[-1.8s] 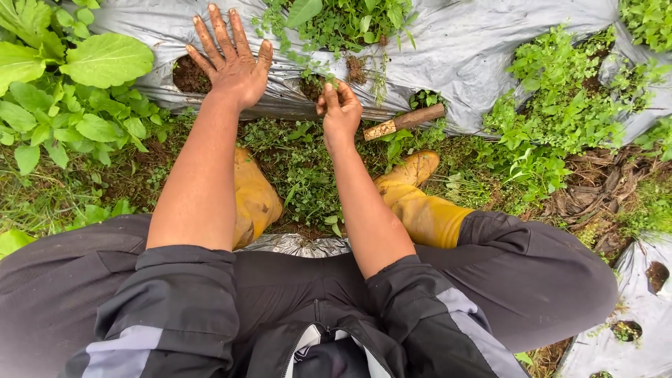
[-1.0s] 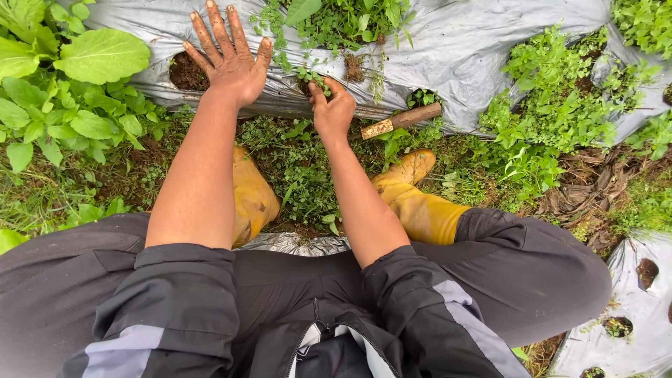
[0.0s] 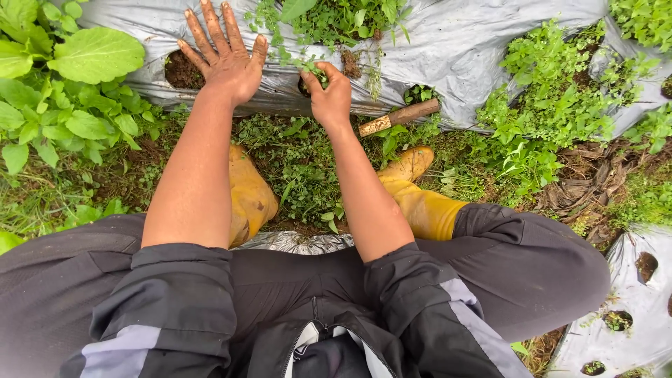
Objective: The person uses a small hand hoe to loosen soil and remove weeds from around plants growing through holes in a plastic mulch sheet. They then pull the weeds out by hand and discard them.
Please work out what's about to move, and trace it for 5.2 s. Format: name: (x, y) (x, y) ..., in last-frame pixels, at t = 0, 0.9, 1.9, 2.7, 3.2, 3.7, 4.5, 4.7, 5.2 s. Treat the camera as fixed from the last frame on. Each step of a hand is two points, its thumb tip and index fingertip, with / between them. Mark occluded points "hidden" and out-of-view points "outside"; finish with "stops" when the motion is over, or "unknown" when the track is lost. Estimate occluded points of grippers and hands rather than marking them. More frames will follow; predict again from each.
small-leaved weed tuft: (313, 71) hidden (358, 166) hidden hidden hidden hidden hidden hidden
trailing small-leaved weed: (267, 19) (267, 19) (267, 19) (267, 19) (267, 19) (267, 19) (270, 7) (273, 3) (264, 36)
left hand: (269, 40)/(227, 6) (282, 59)/outside (279, 34)/(232, 1) (282, 52)/(231, 4) (287, 62)/(233, 1) (289, 67)/(235, 4) (297, 74)/(236, 4) stops
right hand: (304, 72)/(309, 66) (398, 76)/(396, 87) (371, 171)/(372, 167) (360, 52)/(334, 39) (315, 37)/(321, 35) (298, 11)/outside (283, 1)/(283, 2) outside (287, 31)/(283, 41)

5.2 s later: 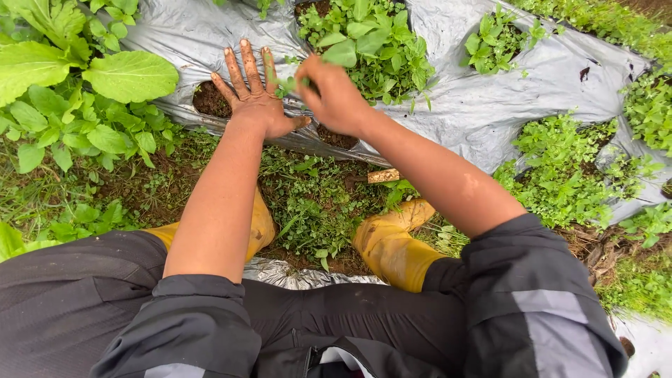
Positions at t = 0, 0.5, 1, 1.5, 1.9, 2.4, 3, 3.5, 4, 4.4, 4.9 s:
thin weed sprig: hidden (301, 100) (297, 97) (301, 88) (357, 155) hidden hidden hidden hidden hidden hidden
clump of fine green weeds: hidden hidden hidden hidden hidden (407, 80) (407, 80) (407, 80) (360, 78) (345, 77) (358, 74)
right hand: (308, 88)/(303, 96) (304, 77)/(294, 52) (311, 73)/(305, 70) (329, 70)/(322, 65) (351, 165)/(345, 160) (382, 104)/(375, 89) (394, 85)/(386, 77) (347, 96)/(323, 59) (352, 62)/(354, 64) (359, 89)/(344, 59) (360, 83)/(351, 75)

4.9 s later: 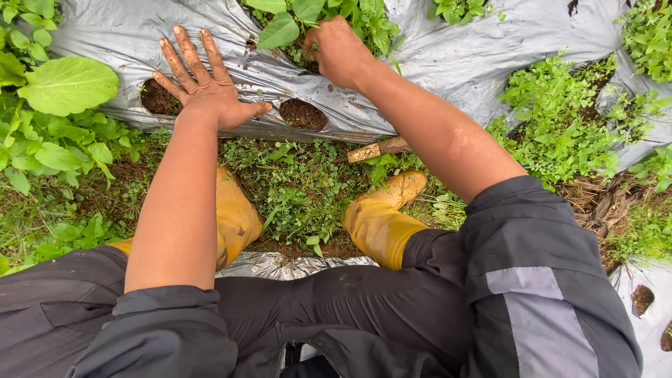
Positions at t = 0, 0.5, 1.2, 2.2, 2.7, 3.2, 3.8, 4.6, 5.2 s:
clump of fine green weeds: (313, 48) (302, 192) hidden hidden hidden hidden hidden hidden hidden
leafy green weed bunch: hidden (343, 51) (343, 51) (343, 51) (343, 51) (340, 53) (336, 55) (311, 128) (306, 172)
right hand: (317, 57)/(306, 50) (311, 184)/(299, 176) (301, 60)/(303, 57) (324, 158)/(328, 157) (380, 53)/(377, 52) (349, 62)/(323, 55) (321, 69)/(344, 40) (315, 129)/(316, 136) (379, 55)/(373, 53)

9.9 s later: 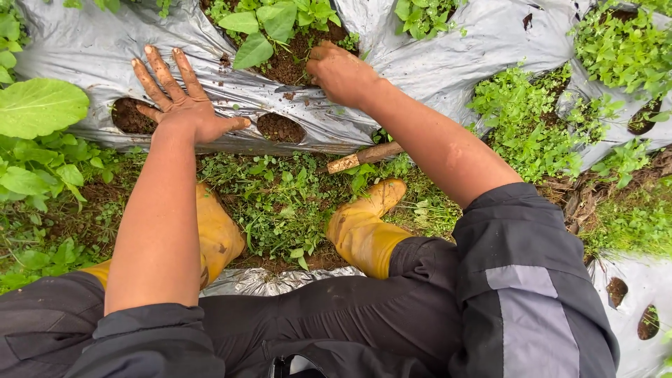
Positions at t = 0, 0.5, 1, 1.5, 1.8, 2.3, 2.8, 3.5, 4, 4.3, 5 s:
right hand: (315, 79)/(313, 76) (326, 62)/(304, 62) (298, 200)/(277, 187) (354, 53)/(346, 44) (346, 56)/(343, 56) (350, 68)/(336, 62) (368, 60)/(349, 55) (308, 145)/(307, 146) (323, 76)/(316, 68) (323, 63)/(321, 66) (314, 136)/(308, 135)

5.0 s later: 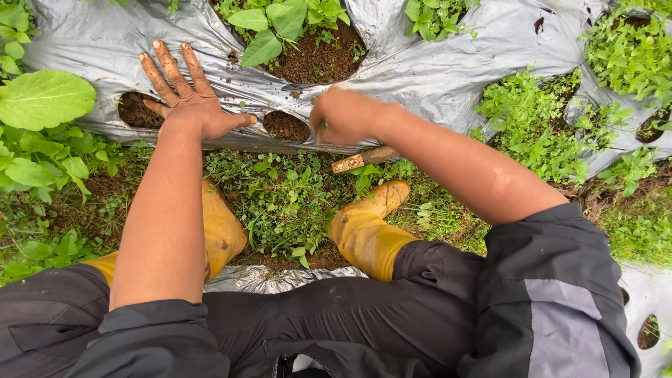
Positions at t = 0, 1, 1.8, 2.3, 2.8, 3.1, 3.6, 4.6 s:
right hand: (321, 135)/(315, 134) (324, 59)/(330, 37) unknown

